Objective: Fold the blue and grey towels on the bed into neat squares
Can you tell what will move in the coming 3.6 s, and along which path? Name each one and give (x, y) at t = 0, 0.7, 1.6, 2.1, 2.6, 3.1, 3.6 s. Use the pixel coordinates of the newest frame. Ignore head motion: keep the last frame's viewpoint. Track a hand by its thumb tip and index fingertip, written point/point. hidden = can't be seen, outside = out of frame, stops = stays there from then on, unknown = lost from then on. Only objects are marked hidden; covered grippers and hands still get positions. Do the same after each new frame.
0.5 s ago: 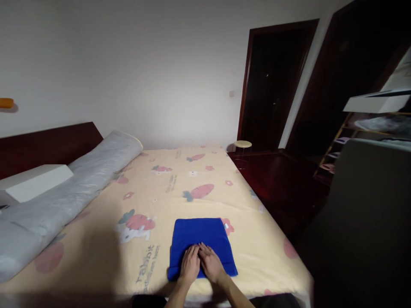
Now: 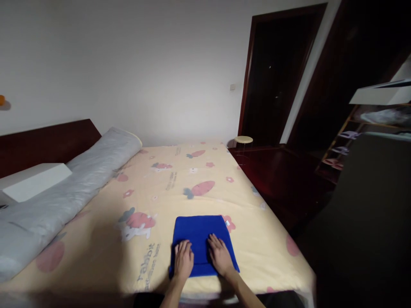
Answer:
left hand: (187, 250)/(192, 243) (190, 249)/(195, 239) (190, 280)/(197, 266) (182, 277)/(189, 264) (181, 267)/(187, 263) (184, 266)/(190, 255) (184, 261)/(186, 255)
right hand: (211, 250)/(207, 239) (203, 251)/(198, 240) (221, 277)/(211, 268) (228, 273)/(218, 262) (221, 264)/(217, 257) (219, 263)/(212, 257) (220, 261)/(216, 253)

